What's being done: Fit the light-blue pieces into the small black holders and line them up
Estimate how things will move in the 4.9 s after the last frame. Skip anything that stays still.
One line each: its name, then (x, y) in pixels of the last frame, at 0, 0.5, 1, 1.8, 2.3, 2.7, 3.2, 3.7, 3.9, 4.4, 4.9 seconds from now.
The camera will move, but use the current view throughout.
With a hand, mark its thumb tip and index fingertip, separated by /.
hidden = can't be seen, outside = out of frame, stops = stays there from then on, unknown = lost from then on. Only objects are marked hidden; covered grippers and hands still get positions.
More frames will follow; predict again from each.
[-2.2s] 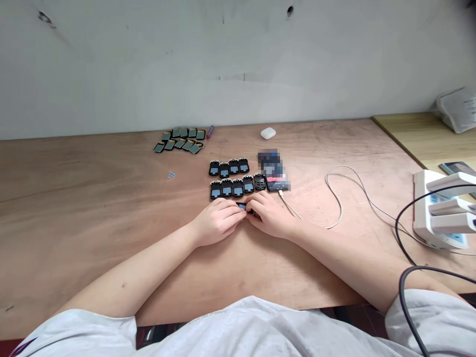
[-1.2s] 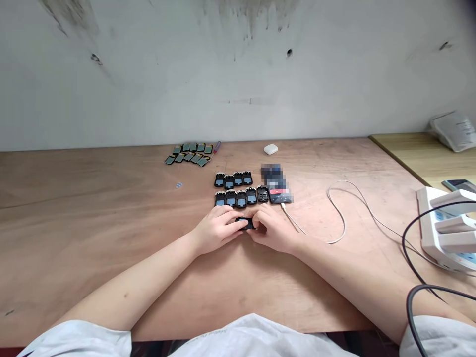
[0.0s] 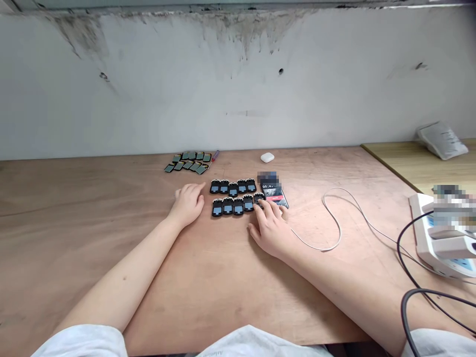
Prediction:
small black holder: (259, 199) (249, 215) (238, 232) stops
light-blue piece: (178, 192) (179, 193) (194, 198) (239, 229) stops
left hand: (200, 195)/(204, 185) (181, 195)/(180, 193) (192, 199)/(191, 201) (236, 241)/(243, 237) (235, 237)/(242, 230) (235, 237)/(243, 230) (236, 237)/(244, 231) (232, 232)/(240, 232) (232, 232)/(239, 232) (237, 239)/(241, 237) (236, 238)/(244, 236)
right hand: (252, 223)/(251, 207) (246, 234)/(248, 230) (248, 240)/(239, 233) (245, 235)/(244, 234) stops

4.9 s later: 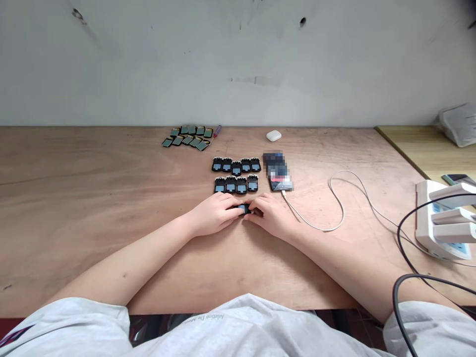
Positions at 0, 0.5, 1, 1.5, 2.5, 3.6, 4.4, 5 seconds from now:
right hand: (245, 217)/(249, 213) (246, 216)/(250, 211) (246, 217)/(251, 211) (246, 218)/(251, 209) (247, 216)/(252, 209) (251, 215)/(250, 210) stops

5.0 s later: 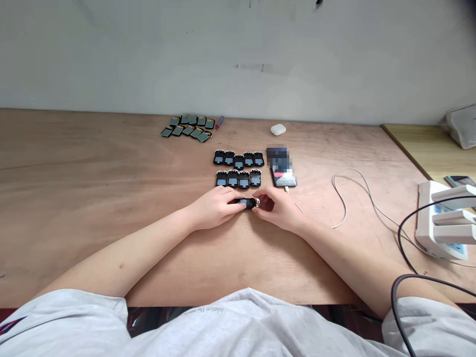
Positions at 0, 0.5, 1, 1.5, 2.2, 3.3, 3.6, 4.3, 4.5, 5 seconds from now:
small black holder: (259, 159) (259, 159) (259, 159) (259, 159) (259, 159) (258, 157) (262, 161) (263, 195) (243, 204) (234, 194)
small black holder: (247, 203) (247, 204) (247, 204) (245, 203) (199, 173) (220, 176) stops
light-blue piece: (243, 201) (243, 201) (242, 201) (242, 201) (198, 175) (220, 178) stops
light-blue piece: (259, 161) (259, 161) (259, 161) (259, 161) (259, 161) hidden hidden hidden hidden (231, 196)
left hand: (239, 210)/(251, 207) (239, 209)/(249, 208) (240, 209)/(249, 208) (239, 210)/(249, 208) (203, 176)/(201, 176) (221, 162)/(217, 155) (223, 167)/(221, 157) (231, 213)/(239, 208) (237, 213)/(241, 206) (230, 200)/(234, 195)
right hand: (256, 209)/(255, 200) (256, 210)/(253, 203) (255, 210)/(252, 201) (255, 207)/(252, 203) (259, 202)/(254, 197) (241, 181)/(247, 165) (246, 181)/(252, 168) (251, 198)/(259, 200) (242, 212)/(246, 215) (251, 210)/(242, 207)

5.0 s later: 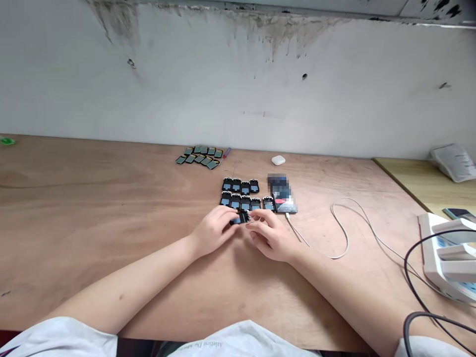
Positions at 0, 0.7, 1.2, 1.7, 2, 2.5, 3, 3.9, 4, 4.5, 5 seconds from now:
small black holder: (245, 187) (245, 187) (245, 187) (254, 188) stops
small black holder: (239, 217) (207, 182) (218, 180) (226, 183) stops
small black holder: (269, 204) (269, 204) (268, 201) (268, 203) (261, 214) (247, 237) (227, 214) (201, 184) (202, 184) (219, 198) (218, 199)
light-blue piece: (237, 219) (205, 191) stops
light-blue piece: (269, 206) (269, 206) hidden hidden hidden hidden hidden (204, 185) stops
left hand: (235, 223)/(239, 218) (202, 183)/(203, 183) (220, 185)/(220, 187) (224, 191)/(228, 186) (223, 194)/(228, 188) (255, 246)/(249, 232) (235, 219)/(240, 218) (202, 182)/(201, 177) (203, 182)/(203, 177) (220, 199)/(223, 195) (220, 198)/(222, 196)
right hand: (254, 234)/(246, 231) (258, 229)/(251, 230) (258, 217)/(257, 209) (257, 216)/(261, 204) (256, 218)/(262, 213) (250, 230)/(244, 225) (259, 229)/(253, 229) (257, 231)/(254, 234) (257, 231)/(253, 234) (257, 230)/(252, 234) (252, 228)/(254, 231)

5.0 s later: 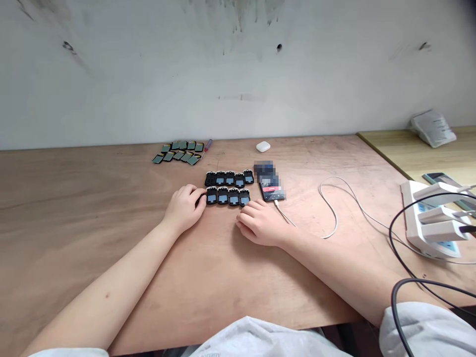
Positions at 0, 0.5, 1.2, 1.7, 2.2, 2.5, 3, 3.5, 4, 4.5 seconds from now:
small black holder: (248, 177) (248, 177) (249, 178) (253, 191) (238, 226) (232, 229) (234, 222) (190, 185) (199, 179) (209, 179)
small black holder: (222, 195) (228, 197) (234, 197) stops
small black holder: (201, 197) (209, 198) stops
small black holder: (211, 195) (218, 196) (223, 196) stops
light-blue piece: (211, 198) (218, 199) (223, 199) stops
left hand: (204, 197)/(207, 193) (213, 205)/(215, 196) (210, 203)/(214, 193) (206, 202)/(212, 194) (229, 233)/(234, 222) (238, 245)/(235, 225) (227, 229)/(235, 222) (179, 181)/(185, 181) (200, 186)/(203, 185) (203, 191)/(210, 180)
right hand: (239, 223)/(242, 225) (242, 203)/(246, 201) (240, 199)/(244, 185) (247, 204)/(250, 196) (239, 232)/(242, 232) (240, 236)/(236, 234) (251, 220)/(241, 218) (251, 216)/(243, 216) (250, 215)/(244, 217) (249, 201)/(250, 194)

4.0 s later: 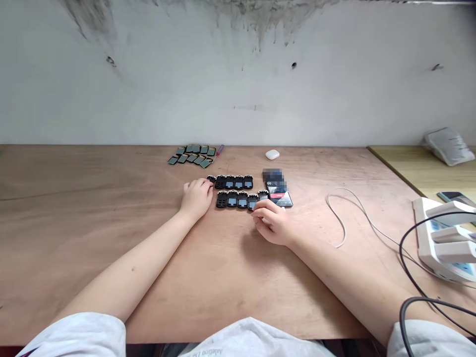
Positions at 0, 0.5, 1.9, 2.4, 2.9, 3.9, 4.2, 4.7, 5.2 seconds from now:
small black holder: (248, 181) (256, 181) (256, 181) (256, 181) (256, 181) (262, 185) (255, 199) (241, 226) (239, 227)
small black holder: (242, 200) (242, 200) (242, 200) (242, 200) (242, 200) (252, 199) stops
small black holder: (263, 196) (262, 198) (240, 223) (214, 197) (201, 190) (222, 198) stops
small black holder: (222, 199) (222, 199) (222, 199) (222, 199) (222, 199) (232, 199) stops
small black holder: (232, 199) (232, 199) (232, 199) (232, 199) (232, 199) (243, 199) stops
light-blue piece: (232, 201) (232, 201) (232, 201) (232, 201) (232, 201) (242, 201) stops
left hand: (211, 187)/(214, 187) (214, 192)/(221, 182) (235, 232)/(243, 227) (212, 202)/(214, 197) (201, 191)/(201, 189) (216, 204)/(221, 200) (215, 204)/(221, 200) (234, 237)/(241, 229) (234, 232)/(245, 226)
right hand: (258, 218)/(252, 220) (258, 205)/(258, 198) (245, 231)/(242, 226) (250, 224)/(243, 214) (252, 224)/(247, 224) (251, 205)/(255, 196) (254, 210)/(257, 207) (245, 238)/(241, 234) (247, 232)/(241, 231)

